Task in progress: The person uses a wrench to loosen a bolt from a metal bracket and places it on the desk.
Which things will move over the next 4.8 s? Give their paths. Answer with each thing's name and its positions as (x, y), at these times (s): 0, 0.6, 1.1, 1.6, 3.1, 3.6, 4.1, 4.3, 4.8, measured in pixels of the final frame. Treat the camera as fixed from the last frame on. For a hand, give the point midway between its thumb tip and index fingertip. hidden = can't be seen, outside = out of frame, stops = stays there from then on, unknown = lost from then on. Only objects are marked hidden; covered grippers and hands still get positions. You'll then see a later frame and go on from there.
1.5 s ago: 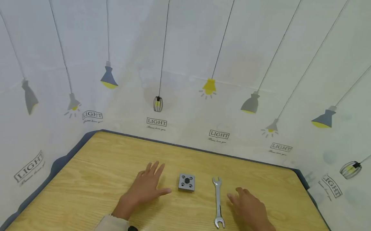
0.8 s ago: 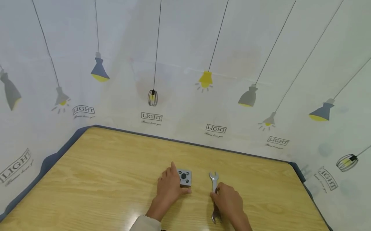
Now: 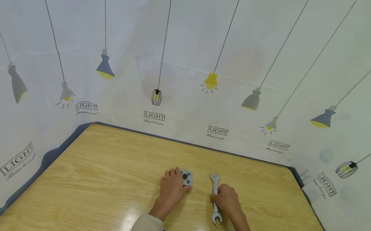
square gray metal bracket: (185, 178) (187, 180) (188, 174) (187, 166) (187, 164) (188, 164) (191, 166) (191, 167) (192, 170)
silver open-ended wrench: (216, 199) (220, 193) (219, 186) (214, 182) (212, 185) (211, 186) (211, 186) (212, 187) (214, 184)
black hex bolt: (185, 176) (186, 178) (188, 172) (188, 164) (187, 162) (189, 163) (192, 165) (193, 167) (194, 170)
left hand: (186, 175) (185, 178) (187, 171) (189, 162) (189, 160) (190, 161) (194, 163) (194, 164) (195, 167)
right hand: (214, 194) (215, 186) (215, 179) (206, 172) (203, 175) (202, 176) (203, 176) stops

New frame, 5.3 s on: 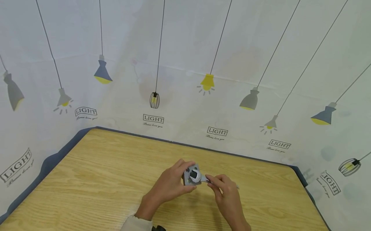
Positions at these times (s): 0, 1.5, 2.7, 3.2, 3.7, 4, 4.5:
square gray metal bracket: (192, 175) (189, 167) (192, 173) (192, 177) (192, 175) (191, 172) (189, 166)
black hex bolt: (194, 175) (190, 165) (194, 173) (193, 177) (193, 175) (192, 171) (189, 165)
left hand: (196, 173) (191, 163) (196, 171) (196, 175) (196, 173) (195, 169) (191, 162)

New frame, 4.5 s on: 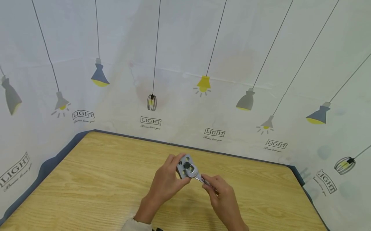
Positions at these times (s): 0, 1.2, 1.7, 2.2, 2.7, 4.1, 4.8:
square gray metal bracket: (186, 167) (189, 175) (190, 180) (185, 173) (186, 174) stops
silver open-ended wrench: (210, 186) (213, 188) (214, 187) (216, 190) (223, 197) (222, 206) (221, 207)
black hex bolt: (187, 166) (191, 174) (191, 180) (186, 173) (187, 174) stops
left hand: (188, 163) (193, 172) (194, 177) (189, 170) stops
right hand: (202, 177) (203, 181) (204, 182) (206, 180) (215, 184) (218, 193) (218, 195)

